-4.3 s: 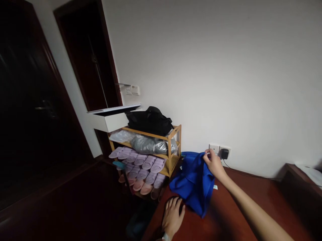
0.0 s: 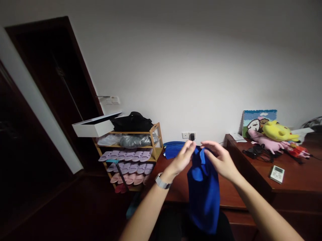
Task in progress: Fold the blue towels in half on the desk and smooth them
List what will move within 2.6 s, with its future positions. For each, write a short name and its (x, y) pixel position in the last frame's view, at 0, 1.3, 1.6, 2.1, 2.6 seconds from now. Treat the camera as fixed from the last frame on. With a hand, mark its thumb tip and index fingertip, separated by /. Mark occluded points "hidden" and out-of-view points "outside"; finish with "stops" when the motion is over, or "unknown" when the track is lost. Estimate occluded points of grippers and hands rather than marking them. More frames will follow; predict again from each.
blue towel: (204, 189) (199, 176) (197, 176) (195, 173) (205, 178)
left hand: (196, 144)/(199, 146) (148, 131)/(147, 133) (157, 135)/(156, 137) (151, 142)/(151, 145) (176, 141)/(177, 142)
right hand: (204, 150)/(201, 144) (239, 182)/(232, 176) (229, 173)/(224, 170) (234, 172)/(235, 172) (219, 155)/(224, 157)

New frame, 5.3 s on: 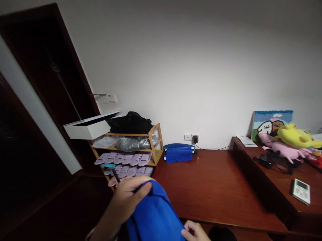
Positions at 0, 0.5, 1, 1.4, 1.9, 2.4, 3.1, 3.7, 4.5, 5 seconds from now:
blue towel: (152, 216) (159, 207) (195, 206) (197, 190) (198, 185) stops
left hand: (155, 183)/(155, 189) (132, 160)/(131, 161) (141, 165)/(140, 167) (157, 164)/(158, 167) (163, 166)/(163, 168) (168, 171)/(167, 167) stops

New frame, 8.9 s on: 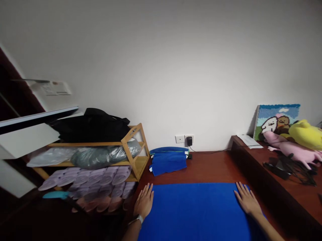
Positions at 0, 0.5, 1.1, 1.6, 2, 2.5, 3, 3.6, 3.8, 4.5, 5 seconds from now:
right hand: (235, 193)/(236, 183) (236, 192)/(237, 183) (182, 196)/(183, 185) (240, 192)/(240, 182) (241, 194)/(240, 184) (161, 204)/(161, 191) (234, 193)/(235, 183) (242, 194)/(243, 184) (235, 192)/(232, 181) (221, 197)/(223, 187) (243, 197)/(244, 187)

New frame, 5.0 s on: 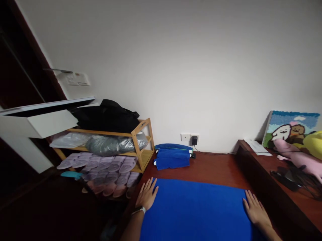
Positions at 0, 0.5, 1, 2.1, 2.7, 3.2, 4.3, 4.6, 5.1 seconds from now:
right hand: (244, 201)/(247, 192) (185, 194)/(185, 183) (208, 195)/(210, 185) (189, 190)/(191, 181) (228, 194)/(231, 185) (238, 195)/(241, 186) (190, 192)/(191, 181) (168, 192)/(172, 181) (238, 195)/(241, 184)

